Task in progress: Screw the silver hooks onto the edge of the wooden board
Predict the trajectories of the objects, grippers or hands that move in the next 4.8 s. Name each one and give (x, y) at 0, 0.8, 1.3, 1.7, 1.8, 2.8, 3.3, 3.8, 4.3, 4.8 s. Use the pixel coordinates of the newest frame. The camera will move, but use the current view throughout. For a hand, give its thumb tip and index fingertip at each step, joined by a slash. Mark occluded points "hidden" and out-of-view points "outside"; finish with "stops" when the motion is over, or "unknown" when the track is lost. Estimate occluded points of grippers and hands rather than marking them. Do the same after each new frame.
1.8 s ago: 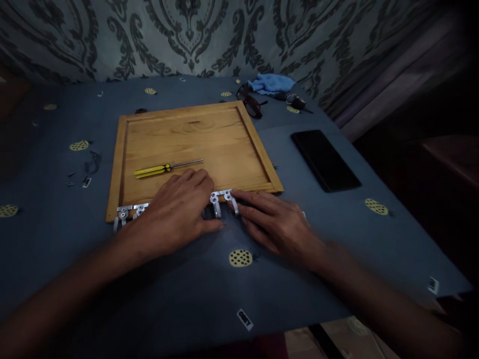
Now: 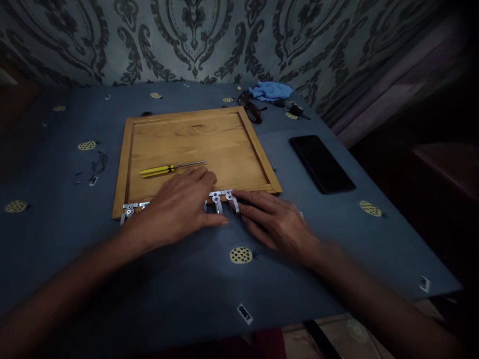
left hand: (224, 216)/(212, 192) (93, 160)/(93, 153) unknown

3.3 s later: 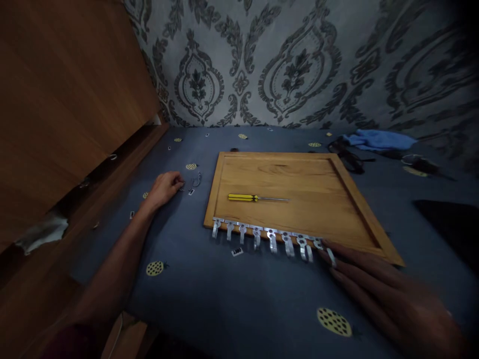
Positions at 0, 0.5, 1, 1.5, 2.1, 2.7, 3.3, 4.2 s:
small screw: hidden hidden hidden hidden (185, 182) (325, 234) (323, 235) (327, 239)
left hand: (182, 183)/(183, 184) (179, 185)/(180, 186) (180, 183)/(178, 185) (182, 186)/(181, 185) (186, 181)/(183, 182) (322, 231)/(313, 232) (314, 231)/(309, 236) (321, 236)/(315, 238)

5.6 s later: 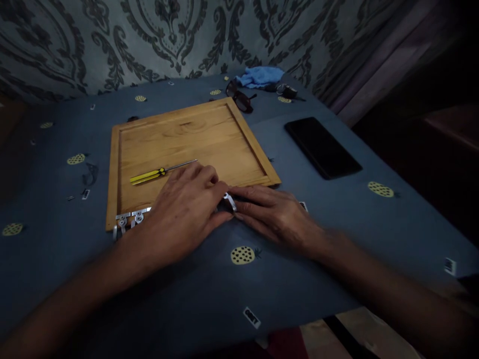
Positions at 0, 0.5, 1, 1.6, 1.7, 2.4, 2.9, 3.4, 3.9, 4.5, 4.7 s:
yellow and black screwdriver: (160, 173) (160, 173) (160, 173) (160, 173) (160, 173) (148, 176) (306, 17) (258, 140) (250, 146) (244, 152) (242, 154)
left hand: (228, 211)/(225, 196) (230, 215)/(223, 188) (230, 209)/(225, 172) (231, 207)/(224, 177) (231, 207)/(223, 178) (228, 209)/(220, 187) (229, 209)/(222, 184) stops
right hand: (236, 212)/(228, 206) (237, 213)/(227, 208) (241, 214)/(229, 211) (242, 212)/(225, 207) (244, 212)/(225, 207) (156, 178)/(151, 174) outside/(305, 28) (258, 125)/(262, 134) (245, 135)/(253, 143) (228, 154)/(243, 145) (222, 159)/(239, 141)

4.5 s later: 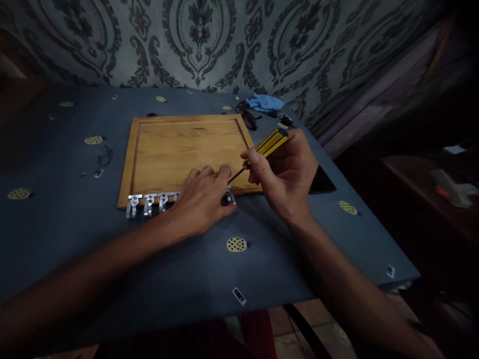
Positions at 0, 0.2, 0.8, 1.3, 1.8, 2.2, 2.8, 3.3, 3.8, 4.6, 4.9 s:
yellow and black screwdriver: (256, 155) (255, 156) (254, 159) (253, 158) (252, 160) (252, 156) (259, 156) (255, 158) (246, 161) (255, 155) (252, 156)
right hand: (246, 153)/(256, 149) (242, 156)/(254, 146) (237, 160)/(245, 151) (234, 164)/(251, 155) (233, 165)/(245, 159) (235, 165)/(242, 153) (245, 152)/(253, 156) (237, 159)/(249, 157) (232, 167)/(237, 160) (240, 156)/(246, 154) (235, 162)/(244, 157)

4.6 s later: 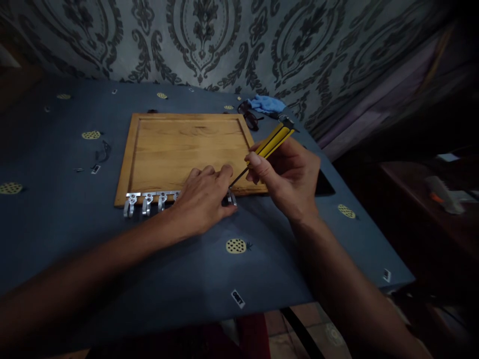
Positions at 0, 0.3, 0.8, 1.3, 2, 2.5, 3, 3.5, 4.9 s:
right hand: (244, 156)/(250, 154) (239, 162)/(248, 156) (237, 164)/(246, 156) (242, 159)/(249, 155) (238, 166)/(243, 152) (236, 166)/(243, 157) (238, 162)/(243, 158) (239, 162)/(245, 157) (242, 156)/(248, 153)

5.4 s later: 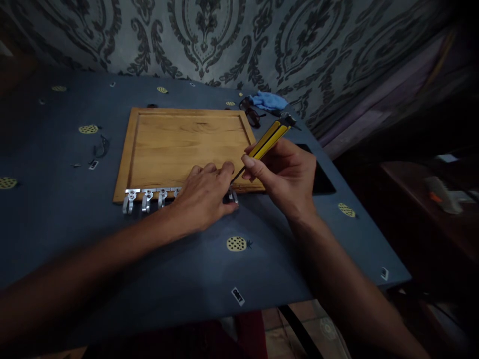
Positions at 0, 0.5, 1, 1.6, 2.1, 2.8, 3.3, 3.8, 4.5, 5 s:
right hand: (236, 161)/(246, 155) (241, 163)/(241, 155) (237, 161)/(246, 152) (242, 153)/(251, 154) (236, 160)/(247, 159) (233, 172)/(240, 164) (240, 165)/(237, 158) (240, 158)/(249, 155) (241, 160)/(239, 152) (243, 165)/(245, 155)

